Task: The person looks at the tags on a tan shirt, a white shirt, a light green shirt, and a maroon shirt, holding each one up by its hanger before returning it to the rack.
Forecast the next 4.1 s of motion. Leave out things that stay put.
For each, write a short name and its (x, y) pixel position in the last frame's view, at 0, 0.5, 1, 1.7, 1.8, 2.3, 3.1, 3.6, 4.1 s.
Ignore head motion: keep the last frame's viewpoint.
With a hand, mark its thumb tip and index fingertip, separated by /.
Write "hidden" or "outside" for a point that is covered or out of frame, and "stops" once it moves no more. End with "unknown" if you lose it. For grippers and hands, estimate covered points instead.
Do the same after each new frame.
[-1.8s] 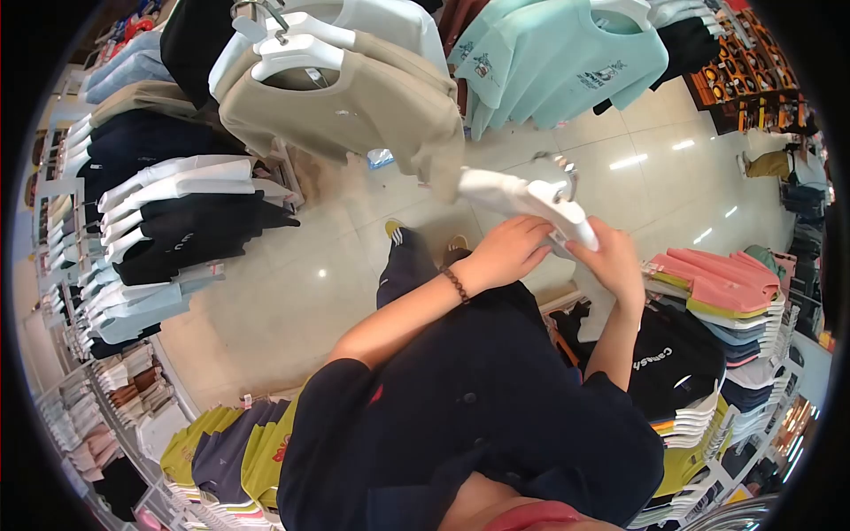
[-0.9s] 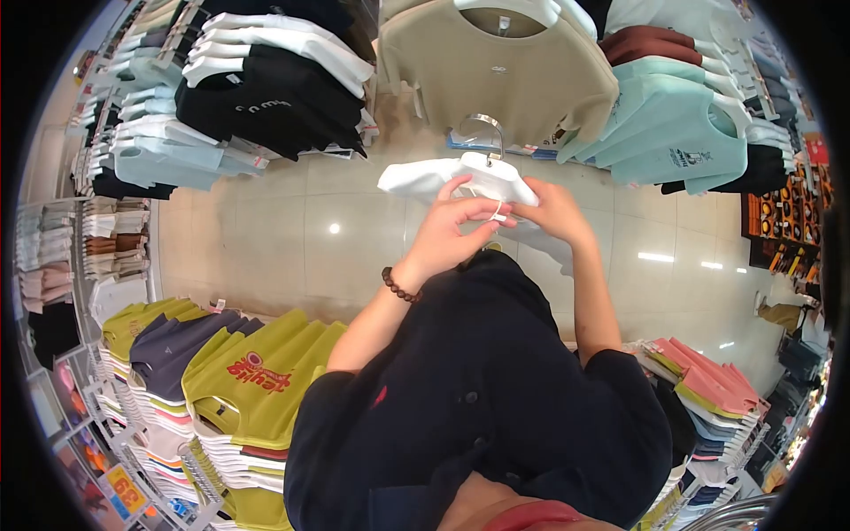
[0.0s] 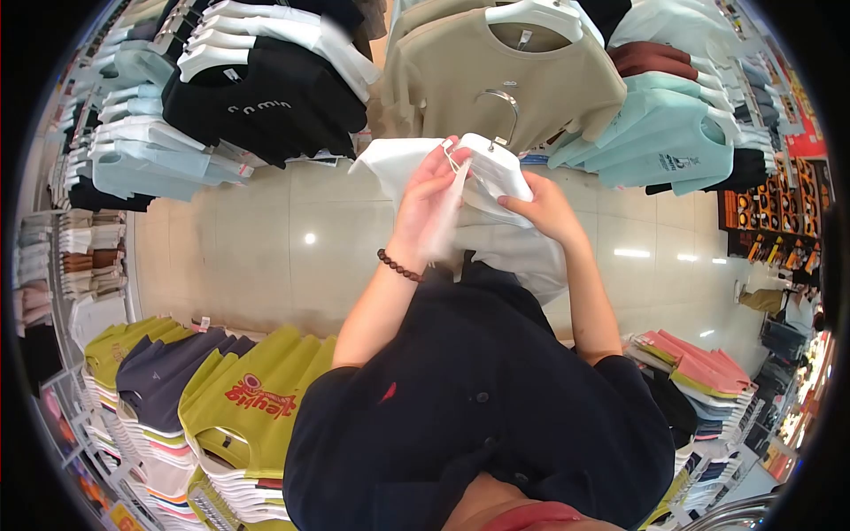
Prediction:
white shirt on white hanger: (481, 196) (492, 166) (480, 178) (477, 206) (481, 206) (475, 217) (512, 212) (517, 214) (510, 182)
left hand: (448, 174)/(453, 138) (508, 212)/(518, 187) (489, 216)/(499, 187) (490, 246)/(489, 246) (487, 237)/(488, 237) (482, 232)/(480, 215) (491, 258)/(490, 226) (456, 249)/(480, 215) (436, 229)/(432, 200)
right hand: (502, 200)/(504, 184) (530, 181)/(529, 165) (526, 204)/(526, 188) (512, 225)/(516, 208) (511, 228)/(516, 212) (510, 249)/(519, 236) (490, 249)/(497, 220) (572, 227)/(566, 204) (693, 258)/(640, 174)

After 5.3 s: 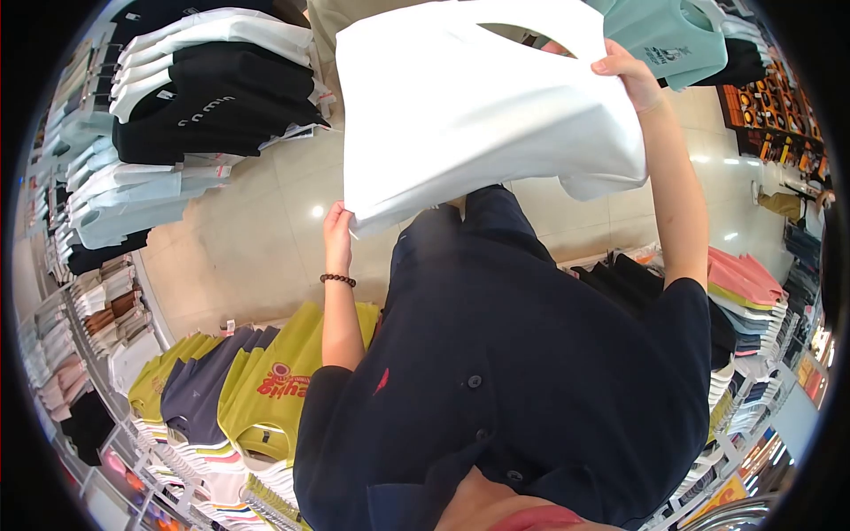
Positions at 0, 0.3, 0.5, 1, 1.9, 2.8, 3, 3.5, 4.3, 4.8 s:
white shirt on white hanger: (478, 113) (449, 129) (462, 152) (474, 128) (461, 187) (462, 172) (464, 167) (505, 117) (694, 22) outside
left hand: (349, 209)/(353, 205) (428, 193)/(421, 171) (481, 198)/(468, 165) (445, 175)/(444, 148) (421, 193)/(425, 192) (406, 150)/(405, 177) (409, 146)/(408, 171) (466, 115)/(463, 92) outside outside
right hand: (601, 71)/(550, 46) (505, 112)/(476, 107) (486, 134)/(452, 141) (495, 130)/(480, 114) (516, 158)/(512, 163) (501, 138)/(497, 142) (504, 136)/(499, 137) (564, 122)/(566, 101) (740, 65)/(744, 57) outside

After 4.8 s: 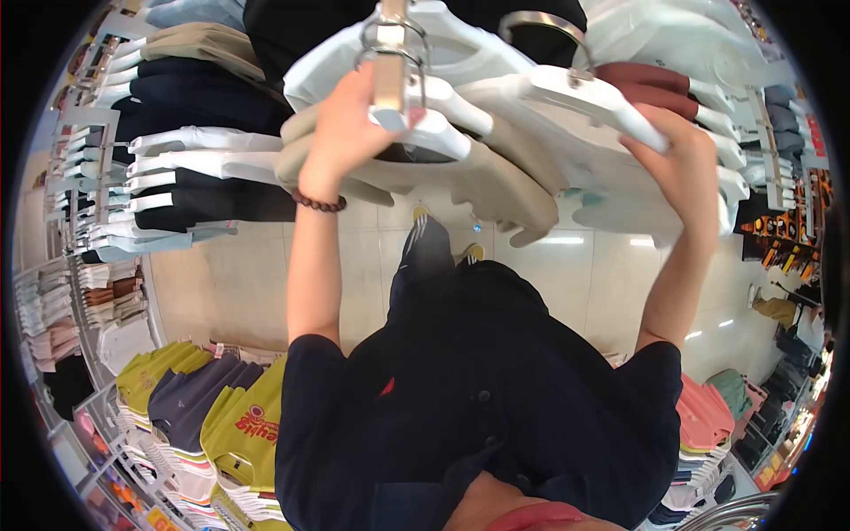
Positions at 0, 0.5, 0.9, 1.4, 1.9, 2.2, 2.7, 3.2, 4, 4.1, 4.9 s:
white shirt on white hanger: (591, 146) (366, 73) (358, 68) (358, 68) (358, 68) (358, 68) (358, 68) (358, 68) hidden hidden hidden
black shirt on white hanger: (312, 29) (312, 29) outside outside (547, 82) (586, 256) (547, 340) (476, 350) (388, 391) (387, 392) (389, 399)
left hand: (424, 116)/(400, 75) (410, 126)/(396, 57) (393, 123)/(384, 51) (383, 127)/(378, 57) (351, 178)/(354, 157) (459, 219)/(469, 208) (504, 333)/(509, 332) (467, 335)/(469, 321) (375, 378)/(376, 374) (372, 377)/(375, 371) (380, 369)/(384, 363)
right hand: (632, 136)/(637, 107) (464, 85)/(460, 66) outside outside (625, 159)/(643, 162) (616, 276)/(626, 275) (559, 334)/(565, 324) (486, 357)/(491, 341) (424, 358)/(431, 343) (421, 362)/(427, 347) (418, 374)/(425, 360)

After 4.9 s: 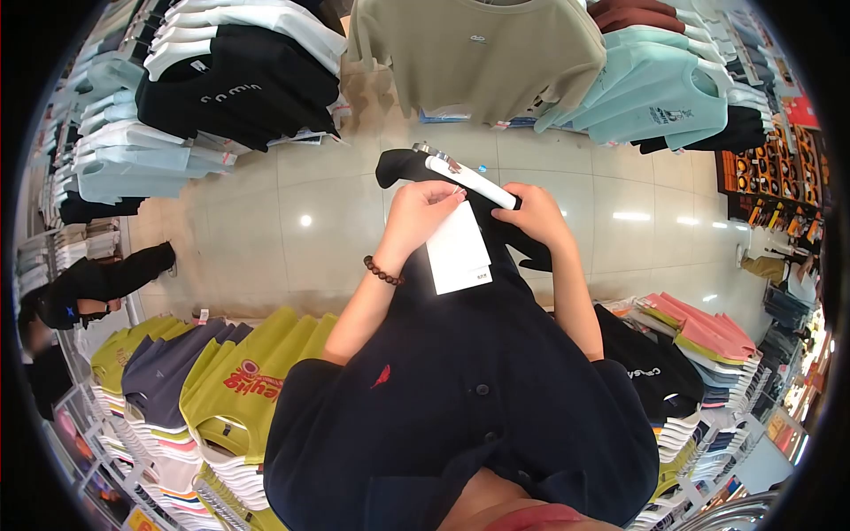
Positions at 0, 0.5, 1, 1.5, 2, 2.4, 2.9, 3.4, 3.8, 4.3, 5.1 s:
black shirt on white hanger: (485, 216) (486, 219) (480, 213) (478, 210) (476, 206) (478, 206) (476, 209) (479, 207) (479, 217) (480, 220) (464, 162)
left hand: (460, 196)/(461, 193) (459, 194)/(463, 194) (427, 184)/(431, 187) (417, 179)/(425, 179) (428, 219)/(448, 227) (448, 230)/(449, 213) (445, 182)/(437, 170) (440, 181)/(440, 175) (454, 202)/(467, 194) (435, 195)/(424, 173) (481, 237)/(466, 185)
right hand: (498, 214)/(501, 201) (502, 215)/(505, 199) (498, 213)/(503, 198) (496, 210)/(500, 194) (503, 204)/(507, 191) (503, 208)/(504, 193) (503, 202)/(505, 189) (506, 204)/(508, 193) (500, 215)/(504, 203) (516, 232)/(516, 221) (470, 189)/(468, 184)

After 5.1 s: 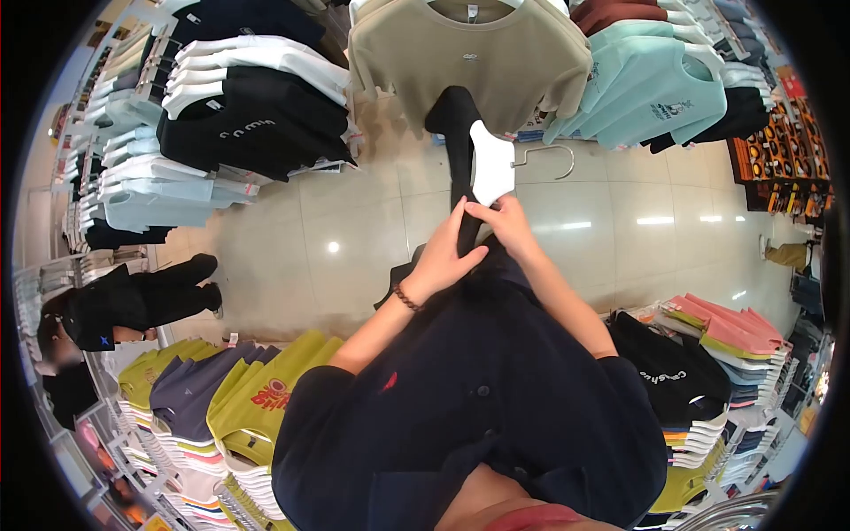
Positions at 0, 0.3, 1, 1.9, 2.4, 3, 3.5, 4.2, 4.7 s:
black shirt on white hanger: (462, 179) (458, 176) (445, 123) (436, 120) (428, 141) (424, 128) (471, 219) (481, 232) (483, 228)
left hand: (483, 249)/(465, 202) (409, 235)/(410, 226) (388, 299)/(386, 298) (376, 233)/(379, 228) (377, 258)/(375, 256) (428, 186)/(414, 161) (443, 286)/(472, 258) (450, 209)/(446, 215) (455, 200)/(453, 202)
right hand: (470, 205)/(469, 200) (488, 181)/(488, 160) (501, 59)/(475, 37) outside (507, 39)/(485, 15) (424, 217)/(420, 157) (495, 249)/(508, 255) (529, 214)/(532, 230) (530, 213)/(535, 223)

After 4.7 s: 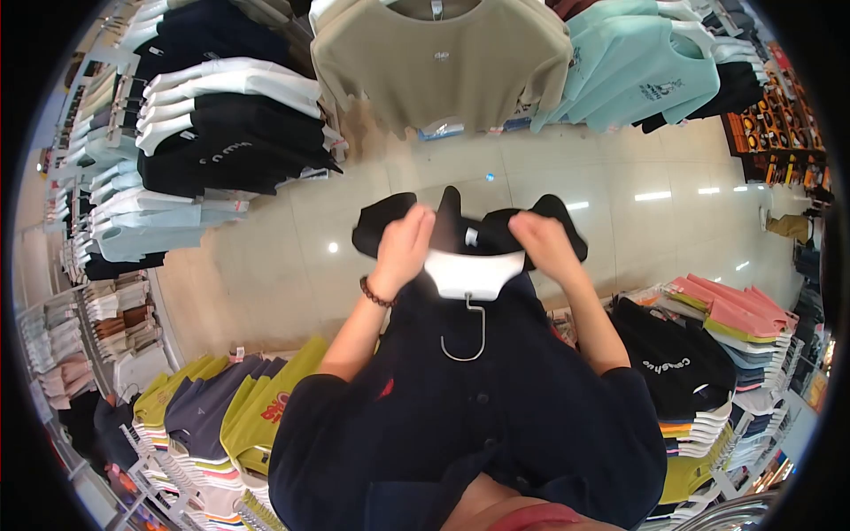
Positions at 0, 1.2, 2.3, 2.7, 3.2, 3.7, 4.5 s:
black shirt on white hanger: (467, 236) (676, 88) outside outside stops
white shirt on white hanger: hidden hidden outside outside outside outside (597, 64)
left hand: (431, 217)/(430, 217) outside (555, 27)/(556, 5) outside (311, 218)/(317, 218) (376, 141)/(381, 141) (450, 186)/(451, 189)
right hand: (512, 222)/(519, 232) (736, 101)/(737, 87) unknown

